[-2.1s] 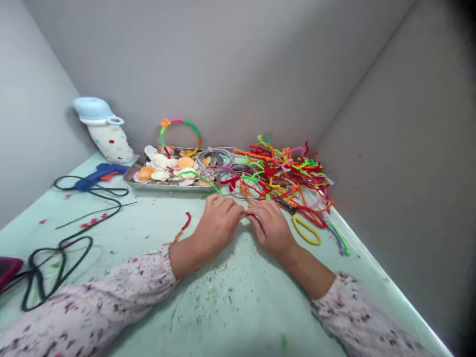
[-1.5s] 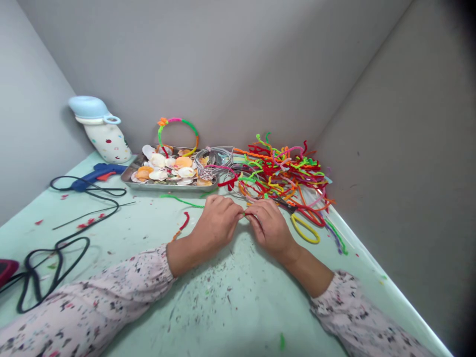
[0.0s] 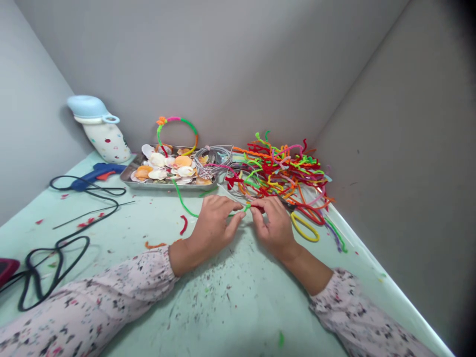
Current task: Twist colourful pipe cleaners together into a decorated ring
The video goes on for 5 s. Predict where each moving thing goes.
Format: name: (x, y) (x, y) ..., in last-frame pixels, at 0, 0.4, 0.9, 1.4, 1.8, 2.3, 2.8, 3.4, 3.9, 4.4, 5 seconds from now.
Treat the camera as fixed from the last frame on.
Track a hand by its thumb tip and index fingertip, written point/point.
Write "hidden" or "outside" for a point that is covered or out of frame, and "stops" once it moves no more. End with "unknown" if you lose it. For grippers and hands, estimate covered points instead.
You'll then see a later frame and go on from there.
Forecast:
long green pipe cleaner: (193, 215) (190, 215) (189, 207) (190, 207) (190, 207) (191, 206) (191, 205) (219, 185) (218, 180) (224, 178) (214, 175)
left hand: (243, 215)/(243, 211) (241, 216)/(240, 214) (240, 214)/(242, 212) (239, 213)/(238, 216) (237, 215)/(236, 219) (236, 217)/(237, 220) (235, 220)/(237, 222) (241, 214)/(246, 213) (238, 214)/(247, 213) (238, 213)/(247, 212) (239, 213)/(244, 212)
right hand: (254, 210)/(251, 207) (250, 213)/(245, 209) (248, 216)/(242, 211) (247, 217)/(239, 216) (246, 219)/(239, 219) (245, 221)/(240, 221) (244, 223)/(239, 224) (251, 215)/(247, 211) (251, 217)/(245, 213) (251, 217)/(246, 212) (250, 218)/(242, 212)

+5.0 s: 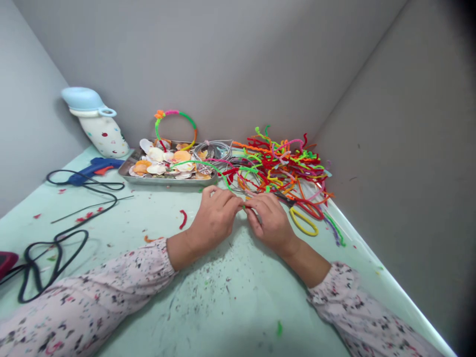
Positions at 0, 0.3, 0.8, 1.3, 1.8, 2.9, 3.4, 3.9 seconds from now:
long green pipe cleaner: (213, 169) (217, 173) (215, 176) (205, 188) (194, 206) (196, 208) (183, 267) (183, 242)
wire ring partly wrapped in red pipe cleaner: (246, 194) (246, 195) (245, 196) (245, 197) (245, 197) (246, 183) (248, 192) (249, 193)
left hand: (239, 207)/(243, 207) (240, 207)/(243, 205) (238, 207)/(241, 210) (241, 209)/(242, 212) (242, 209)/(241, 214) (244, 221)/(251, 214) (243, 207)/(244, 198) (243, 209)/(243, 204)
right hand: (249, 212)/(241, 206) (250, 211)/(242, 206) (249, 213)/(241, 209) (250, 213)/(243, 209) (250, 213)/(243, 210) (264, 203)/(260, 199) (253, 209)/(250, 207) (251, 210)/(248, 209)

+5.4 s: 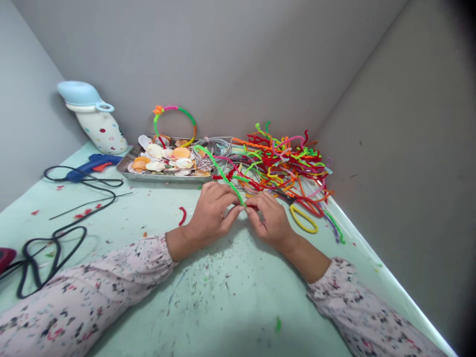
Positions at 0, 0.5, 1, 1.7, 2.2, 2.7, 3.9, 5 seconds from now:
long green pipe cleaner: (222, 176) (226, 173) (228, 172) (233, 174) (235, 171) (237, 167) (232, 169) (229, 173)

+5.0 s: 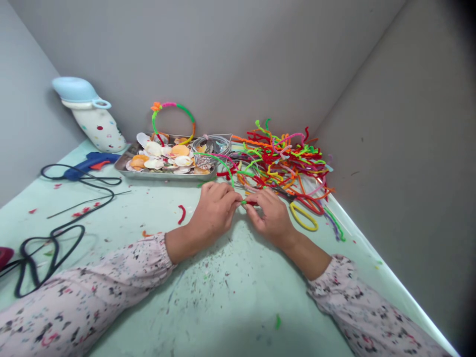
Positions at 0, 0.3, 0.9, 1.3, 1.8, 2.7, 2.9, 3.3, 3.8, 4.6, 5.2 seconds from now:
long green pipe cleaner: (228, 171) (226, 173) (226, 174) (222, 173) (224, 178) (219, 178) (224, 174) (228, 170) (217, 229) (189, 243) (195, 183)
wire ring partly wrapped in red pipe cleaner: (248, 192) (247, 194) (247, 194) (246, 194) (246, 194) (246, 194) (247, 188) (245, 177) (246, 179) (247, 188) (248, 192)
left hand: (239, 202)/(241, 202) (236, 204)/(241, 205) (237, 204)/(240, 205) (237, 204)/(239, 207) (236, 204)/(239, 209) (237, 206)/(240, 209) (238, 202)/(241, 194) (245, 213)/(251, 203) (237, 205)/(251, 195) (243, 203)/(242, 198) (243, 203)/(243, 201)
right hand: (248, 207)/(245, 204) (247, 208)/(244, 207) (247, 209)/(243, 206) (248, 208)/(242, 206) (248, 208)/(243, 206) (248, 208)/(242, 206) (252, 201)/(248, 199) (263, 197)/(261, 193) (258, 199)/(256, 196) (251, 205)/(247, 204) (250, 207)/(246, 205)

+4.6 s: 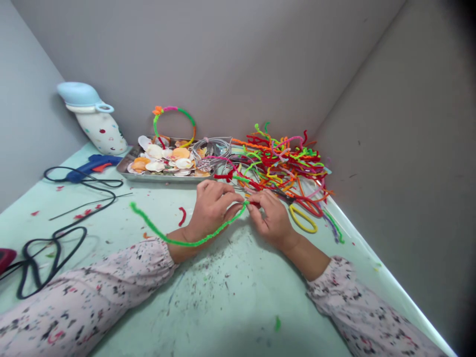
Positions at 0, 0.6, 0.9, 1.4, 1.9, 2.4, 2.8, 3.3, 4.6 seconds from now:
long green pipe cleaner: (190, 245) (196, 186) (210, 180) (210, 180) (220, 177) (221, 177) (224, 177) (231, 174) (236, 170)
left hand: (242, 205)/(242, 200) (242, 205)/(242, 203) (243, 207)/(241, 205) (244, 206)/(241, 206) (241, 203)/(236, 210) (242, 202)/(237, 207) (240, 203)/(235, 211) (239, 204)/(241, 199) (241, 205)/(244, 203)

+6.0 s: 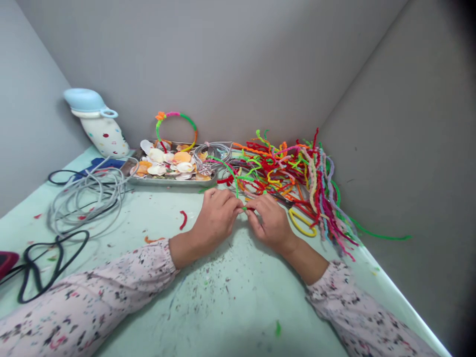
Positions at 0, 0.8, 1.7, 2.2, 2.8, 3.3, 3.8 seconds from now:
long green pipe cleaner: (234, 176) (230, 180) (225, 180) (224, 180) (235, 178) (207, 200) (193, 211)
wire ring partly wrapped in red pipe cleaner: (248, 197) (245, 196) (244, 195) (243, 196) (243, 183) (245, 182) (241, 191)
left hand: (242, 209)/(242, 209) (240, 209)/(241, 211) (242, 207)/(241, 211) (243, 208)/(242, 212) (240, 208)/(246, 196) (244, 210)/(245, 198) (235, 210)/(243, 202)
right hand: (249, 213)/(244, 209) (248, 212)/(243, 210) (249, 212)/(242, 207) (248, 213)/(243, 211) (260, 204)/(254, 200) (262, 202)/(257, 198) (248, 208)/(243, 205)

